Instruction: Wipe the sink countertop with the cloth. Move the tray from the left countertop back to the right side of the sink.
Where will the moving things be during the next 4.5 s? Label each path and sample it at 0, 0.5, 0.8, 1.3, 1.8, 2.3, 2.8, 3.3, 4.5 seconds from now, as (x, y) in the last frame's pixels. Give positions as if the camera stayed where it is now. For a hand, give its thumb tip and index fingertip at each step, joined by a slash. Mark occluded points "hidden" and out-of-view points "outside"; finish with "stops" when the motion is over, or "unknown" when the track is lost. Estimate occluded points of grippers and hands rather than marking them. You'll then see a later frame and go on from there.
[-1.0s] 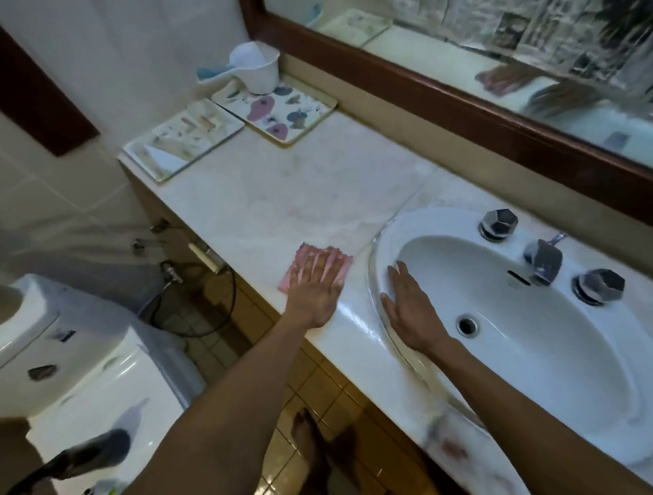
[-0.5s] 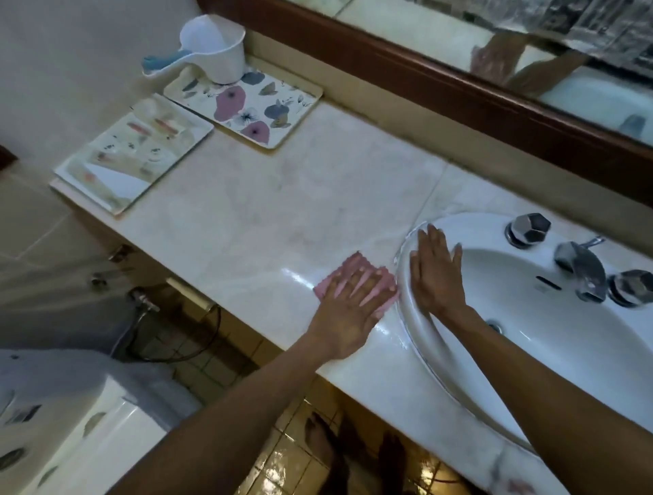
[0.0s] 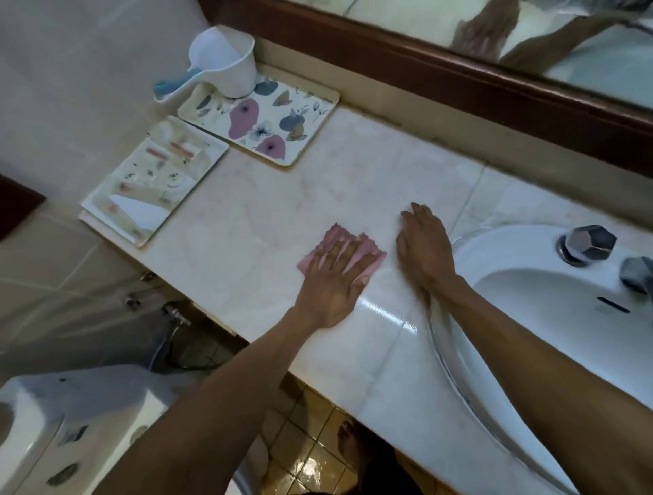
pink cloth: (342, 252) (331, 172) (330, 171) (337, 173) stops
white tray of toiletries: (155, 180) (155, 180) (155, 180) (155, 180) (164, 185) (173, 206) (211, 198) (351, 224) outside
left hand: (359, 275)/(367, 250) (349, 185)/(355, 164) (349, 185)/(354, 162) (155, 164)/(159, 156) (132, 220)/(103, 220) (119, 236)/(90, 218) (137, 226)/(117, 193) (264, 239)/(252, 183) outside
right hand: (406, 236)/(408, 218) (385, 186)/(400, 168) (379, 181)/(396, 168) (245, 113)/(248, 116) (198, 139)/(211, 136) (185, 168)/(209, 159) (214, 171)/(245, 143) (387, 230)/(435, 196) outside

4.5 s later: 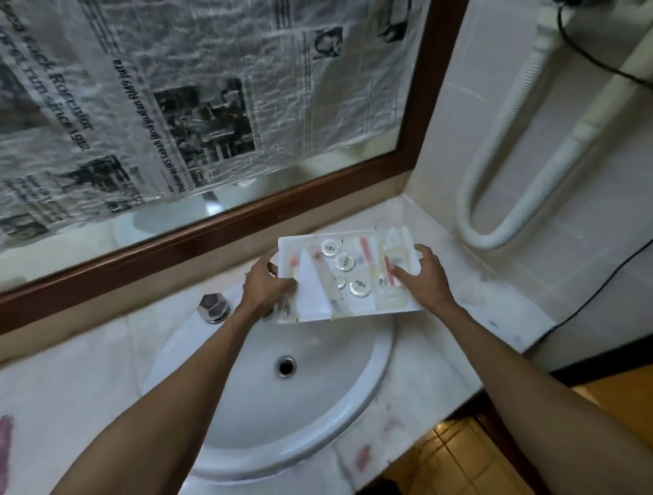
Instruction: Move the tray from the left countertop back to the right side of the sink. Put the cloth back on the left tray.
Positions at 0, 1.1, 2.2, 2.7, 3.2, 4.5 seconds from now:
pink cloth: (4, 452) (4, 452) (4, 452) (4, 452) (4, 452) outside
white tray of toiletries: (349, 274) (368, 248) (367, 248) (379, 233) (379, 233) hidden
left hand: (296, 283)/(283, 250) (355, 236)/(335, 224) (361, 228)/(345, 230) (293, 246)/(293, 236) (81, 397)/(83, 377) outside
right hand: (389, 267)/(413, 249) (407, 228)/(423, 209) (423, 234)/(427, 208) (330, 214)/(332, 197) (139, 314)/(144, 301) (14, 435)/(33, 406)

